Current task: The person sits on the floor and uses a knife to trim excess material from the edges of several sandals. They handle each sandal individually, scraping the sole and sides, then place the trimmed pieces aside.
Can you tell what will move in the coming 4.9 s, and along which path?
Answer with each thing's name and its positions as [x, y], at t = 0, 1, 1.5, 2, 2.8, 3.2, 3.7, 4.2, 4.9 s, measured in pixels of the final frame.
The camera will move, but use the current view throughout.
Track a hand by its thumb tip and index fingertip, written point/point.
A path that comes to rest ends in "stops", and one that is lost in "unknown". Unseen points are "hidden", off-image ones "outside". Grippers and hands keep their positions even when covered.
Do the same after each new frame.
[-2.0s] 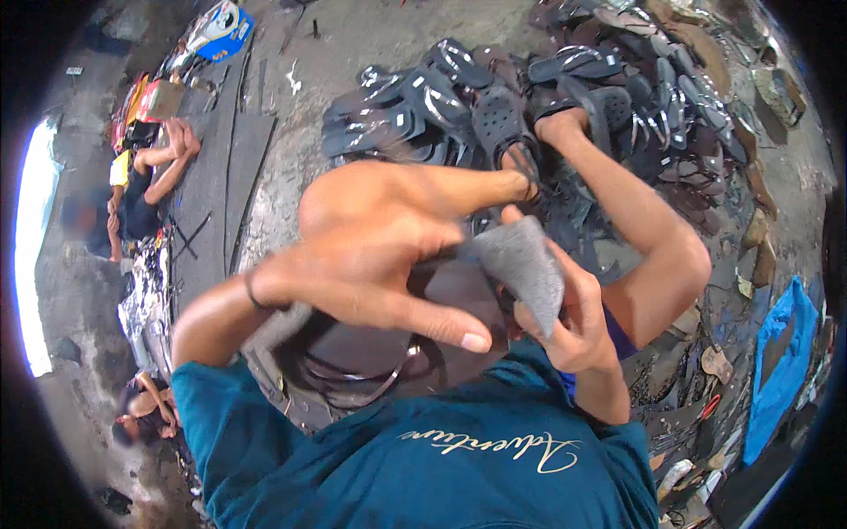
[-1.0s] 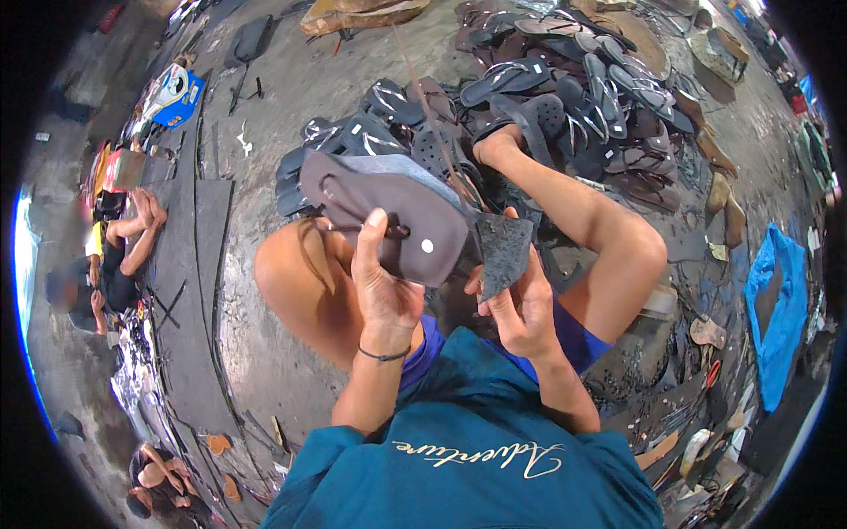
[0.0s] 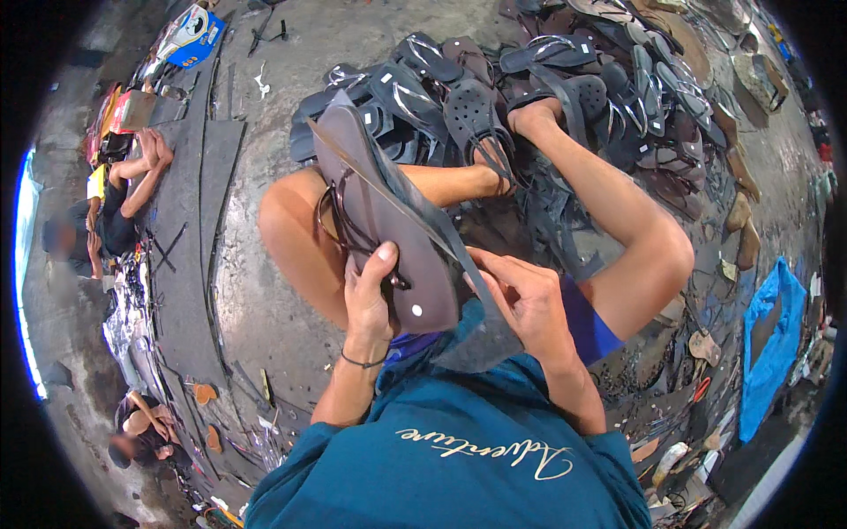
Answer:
long knife with orange handle: [430, 227] [336, 147] [476, 99] [438, 285] [382, 259] [464, 87] [479, 266] [464, 180] [738, 282]
brown flip-flop sandal: [386, 222] [382, 231] [444, 275] [350, 310] [406, 342] [368, 222] [384, 179] [388, 200] hidden
left hand: [389, 246]/[389, 224] [379, 259]/[387, 237] [436, 335]/[438, 275] [336, 228]/[358, 224] [469, 315]/[476, 265] [453, 441]/[468, 356] [359, 155]/[427, 162] [403, 218]/[414, 210] [466, 88]/[454, 80]
right hand: [481, 282]/[477, 255] [420, 216]/[412, 181] [467, 176]/[471, 177] [495, 335]/[501, 310] [509, 282]/[481, 238] [521, 259]/[512, 187] [523, 330]/[541, 303] [489, 263]/[487, 240] [739, 296]/[726, 284]

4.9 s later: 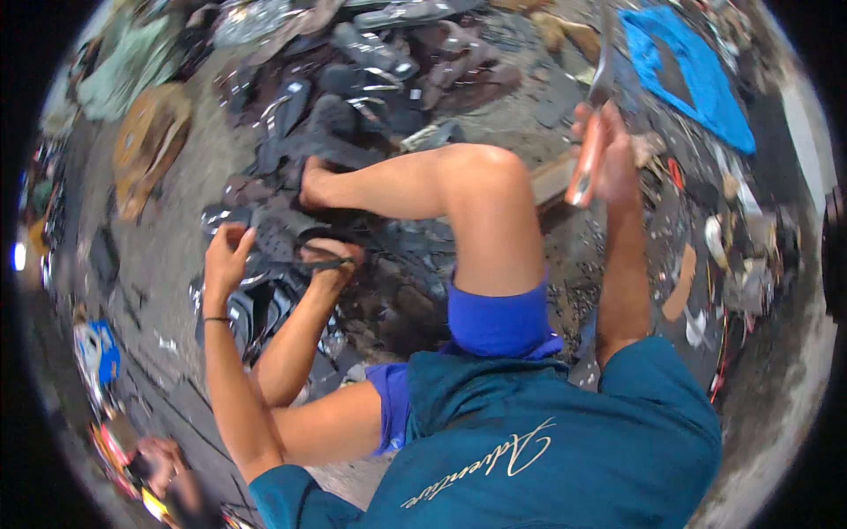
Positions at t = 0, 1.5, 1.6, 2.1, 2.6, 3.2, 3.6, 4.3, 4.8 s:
long knife with orange handle: [600, 95] [572, 174] [575, 163] [587, 159] [583, 253] [375, 299] [391, 397] [334, 432] [193, 333]
black flip-flop with silver straps: hidden [195, 295] [181, 285] [192, 268] [319, 347] [310, 440] [339, 464] [365, 467] [248, 415]
left hand: [252, 231]/[243, 231] [198, 279]/[188, 276] [166, 260]/[160, 258] [105, 252]/[128, 234] [231, 297]/[257, 283] [248, 400]/[250, 378] [284, 437]/[290, 415] [367, 444]/[355, 412] [386, 521]/[316, 475]
right hand: [612, 104]/[591, 109] [569, 213]/[579, 196] [570, 205]/[581, 186] [578, 197]/[587, 181] [582, 259]/[572, 242] [416, 329]/[396, 306] [457, 397]/[442, 377] [423, 408]/[397, 392] [328, 371]/[287, 336]

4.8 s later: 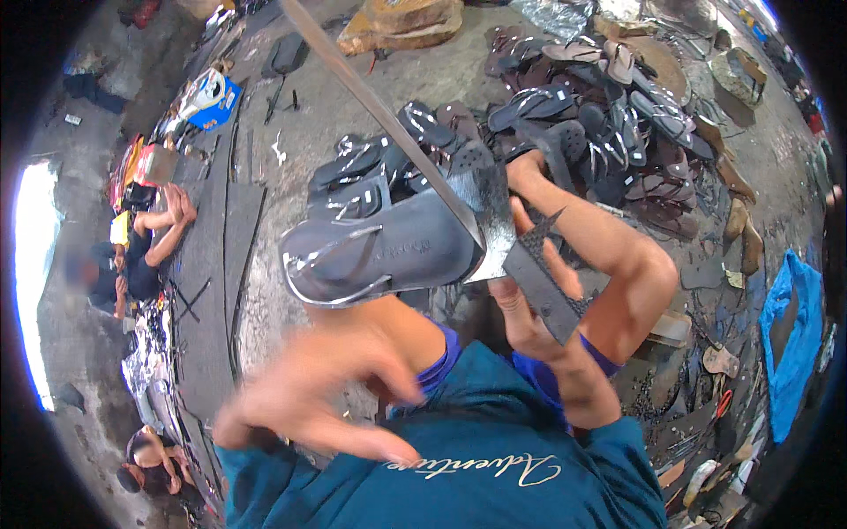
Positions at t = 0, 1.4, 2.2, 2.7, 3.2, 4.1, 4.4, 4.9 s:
long knife with orange handle: [421, 159] [439, 325] [393, 206] [481, 249] [404, 308] [453, 367] [415, 371] [422, 290]
black flip-flop with silver straps: [384, 249] [383, 271] [392, 287] [393, 325] [392, 357] [389, 394] [415, 416] [414, 364]
left hand: [411, 422]/[407, 336] [378, 301]/[410, 301] [402, 317]/[429, 322] [361, 250]/[376, 247] [353, 277]/[364, 266] [387, 360]/[395, 331] [426, 397]/[433, 369] [431, 368]/[443, 317]
right hand: [487, 279]/[492, 231] [491, 367]/[491, 343] [428, 252]/[432, 223] [496, 309]/[497, 283] [469, 355]/[472, 330] [525, 398]/[527, 371] [514, 398]/[511, 369] [490, 351]/[471, 294]

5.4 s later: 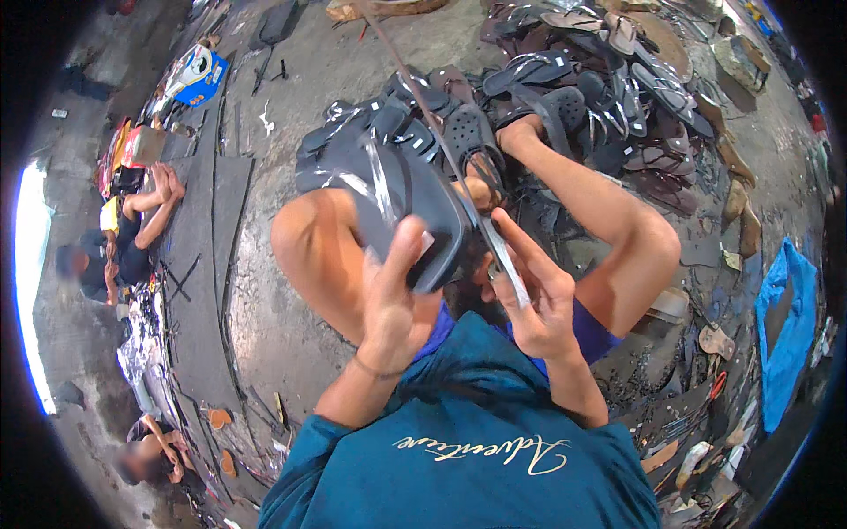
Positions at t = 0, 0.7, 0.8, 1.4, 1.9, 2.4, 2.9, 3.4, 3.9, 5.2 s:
long knife with orange handle: [447, 152] [445, 265] [434, 257] [422, 253] [363, 184] [514, 109] [473, 73] [402, 95] outside [531, 196]
black flip-flop with silver straps: [397, 209] [376, 224] [374, 228] [377, 240] [379, 246] [480, 180] [608, 60] stops
black flip-flop with silver straps: [385, 123] [385, 123] [385, 123] [385, 123] [385, 123] [385, 123] [385, 123] [385, 123] [389, 73] [370, 283]
left hand: [409, 234]/[422, 205] [388, 239]/[399, 229] [383, 243]/[397, 232] [372, 266]/[390, 257] [373, 279]/[395, 269] [450, 223]/[435, 199] [187, 463]/[178, 453] [175, 277]/[161, 297] [389, 104]/[350, 66] [333, 205]/[357, 206]
right hand: [497, 275]/[499, 214] [491, 326]/[501, 306] [479, 319]/[489, 298] [471, 302]/[475, 280] [414, 222]/[419, 206] [504, 170]/[508, 185] [458, 87]/[459, 94] [396, 115]/[404, 117] [398, 40]/[406, 36] [538, 284]/[546, 262]

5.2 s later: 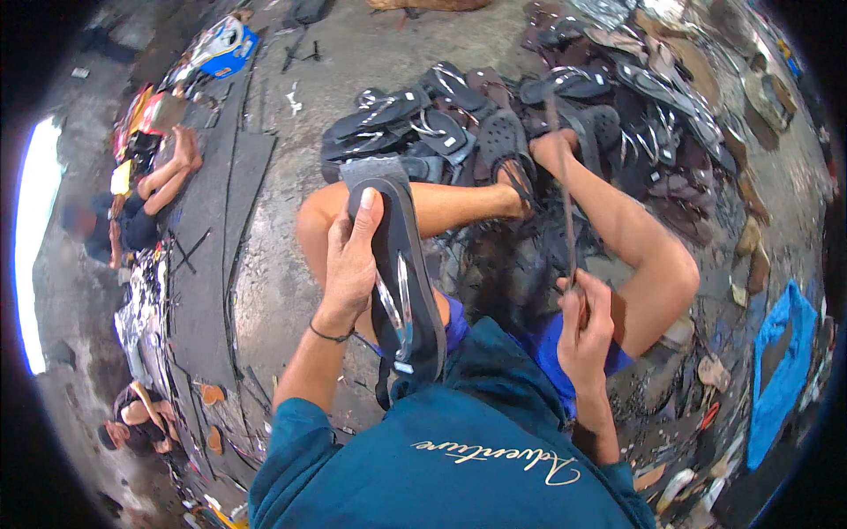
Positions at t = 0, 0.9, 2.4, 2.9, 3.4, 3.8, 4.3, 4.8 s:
long knife with orange handle: [566, 212] [430, 295] [480, 285] [460, 269] [406, 206] [482, 148] [440, 318] [403, 252]
black flip-flop with silver straps: [397, 280] [415, 345] [411, 202] [408, 221] [407, 230] [453, 285] [392, 321] [404, 326]
left hand: [370, 197]/[392, 200] [442, 321]/[453, 291] [419, 215]/[444, 215] [394, 238]/[433, 254] [396, 241]/[434, 257] [458, 311]/[443, 276] [343, 221]/[358, 217] [380, 248]/[379, 229]
right hand: [563, 299]/[572, 279] [543, 350]/[542, 315] [525, 345]/[538, 325] [512, 321]/[512, 296] [467, 267]/[472, 235] [474, 227]/[478, 222] [498, 371]/[501, 345] [479, 312]/[483, 284]

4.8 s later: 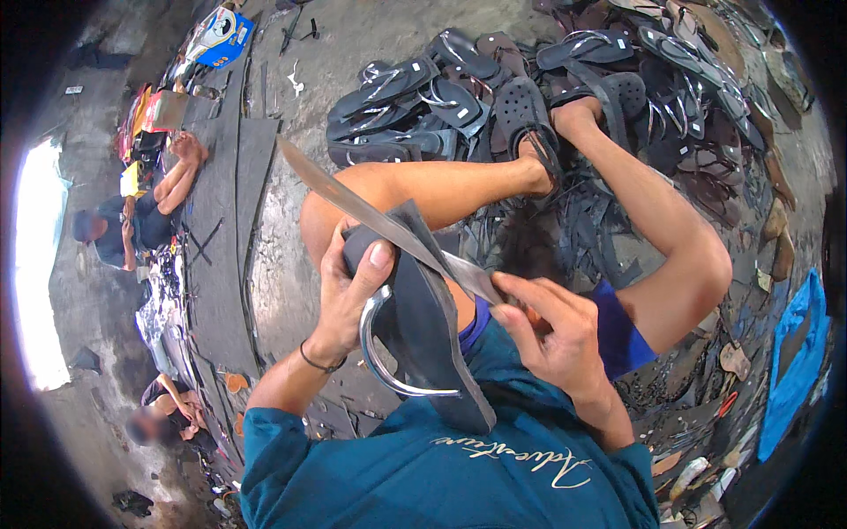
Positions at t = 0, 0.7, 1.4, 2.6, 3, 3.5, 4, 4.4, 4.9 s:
long knife with orange handle: [413, 245] [467, 344] [409, 340] [507, 280] [472, 219] [486, 269] [442, 247] [479, 174] [778, 94]
black flip-flop with silver straps: [417, 324] [397, 358] [434, 374] [467, 215] [472, 231] [444, 230] [446, 226] [462, 224] outside
left hand: [385, 245]/[385, 219] [411, 352]/[411, 309] [461, 387]/[460, 351] [415, 212]/[445, 201] [440, 256]/[452, 238] [406, 251]/[443, 242] [411, 251]/[430, 239] [439, 254]/[453, 241] [489, 45]/[487, 56]
right hand: [499, 310]/[503, 278] [555, 381]/[559, 352] [523, 386]/[527, 347] [548, 349]/[564, 328] [524, 297]/[534, 275] [547, 341]/[556, 319] [509, 314]/[521, 286] [501, 243]/[498, 235] [765, 87]/[745, 83]

